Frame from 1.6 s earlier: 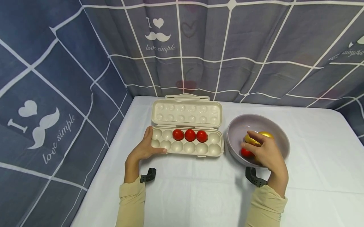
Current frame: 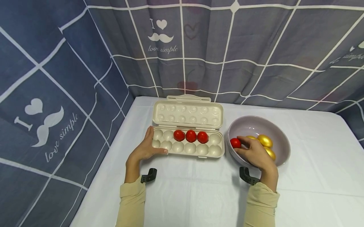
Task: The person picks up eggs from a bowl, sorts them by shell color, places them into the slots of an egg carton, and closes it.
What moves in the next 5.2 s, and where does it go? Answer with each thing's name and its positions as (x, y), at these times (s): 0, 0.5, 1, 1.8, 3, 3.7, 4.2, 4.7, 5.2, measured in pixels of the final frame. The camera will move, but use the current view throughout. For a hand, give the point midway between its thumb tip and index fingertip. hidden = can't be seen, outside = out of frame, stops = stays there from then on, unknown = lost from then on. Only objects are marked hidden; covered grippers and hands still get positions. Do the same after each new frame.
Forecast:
red egg: (235, 143) (237, 144) (237, 144) (244, 134) (235, 131) (223, 129) (220, 129) (213, 132) (212, 134)
right hand: (234, 145) (235, 145) (235, 145) (244, 132) (233, 131) (222, 129) (218, 129) (213, 131) (212, 133)

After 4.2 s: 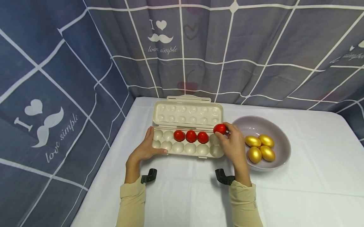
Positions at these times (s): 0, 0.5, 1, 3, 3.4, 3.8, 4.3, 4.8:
red egg: (220, 129) (213, 132) (212, 134) (213, 136) stops
right hand: (218, 129) (213, 131) (212, 133) (207, 132) (208, 131) (219, 127) (226, 128) (235, 128)

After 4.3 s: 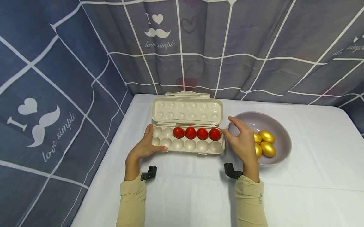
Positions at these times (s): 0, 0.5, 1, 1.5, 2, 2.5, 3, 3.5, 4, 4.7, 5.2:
golden egg: (256, 137) (256, 137) (256, 137) (256, 137) (252, 137) (247, 136) (241, 140) (240, 140) (241, 138) (243, 134) (243, 131)
right hand: (225, 124) (235, 125) (240, 126) (247, 127) (250, 129) (248, 132) (240, 137) (238, 139) (238, 138) (242, 133) (243, 130)

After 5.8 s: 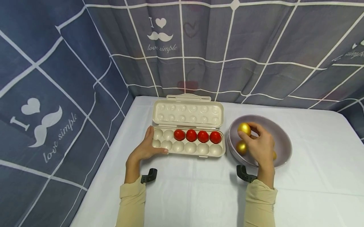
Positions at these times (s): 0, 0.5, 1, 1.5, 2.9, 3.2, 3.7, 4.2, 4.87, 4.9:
golden egg: (245, 129) (240, 128) (235, 128) (229, 127) (198, 134) (187, 139) (179, 142) (178, 146) stops
right hand: (243, 129) (238, 127) (234, 128) (228, 127) (195, 136) (184, 140) (176, 144) stops

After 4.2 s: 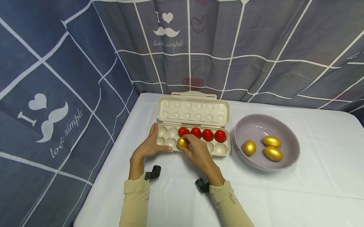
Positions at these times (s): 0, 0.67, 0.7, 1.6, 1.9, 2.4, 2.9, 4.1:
right hand: (180, 145) (180, 145) (180, 145) (180, 145) (184, 142) (194, 136) (204, 130) (236, 130)

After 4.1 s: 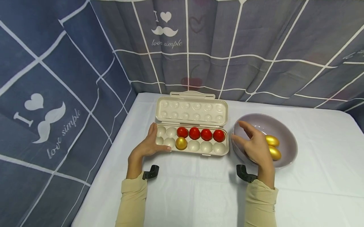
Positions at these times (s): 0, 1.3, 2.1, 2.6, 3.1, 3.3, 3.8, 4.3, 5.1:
golden egg: (250, 148) (250, 148) (247, 148) (247, 149) (248, 147) (251, 143) (249, 135) (244, 132) (219, 130)
right hand: (235, 130) (252, 141) (247, 146) (244, 148) (246, 146) (247, 144) (246, 134) (241, 131) (216, 131)

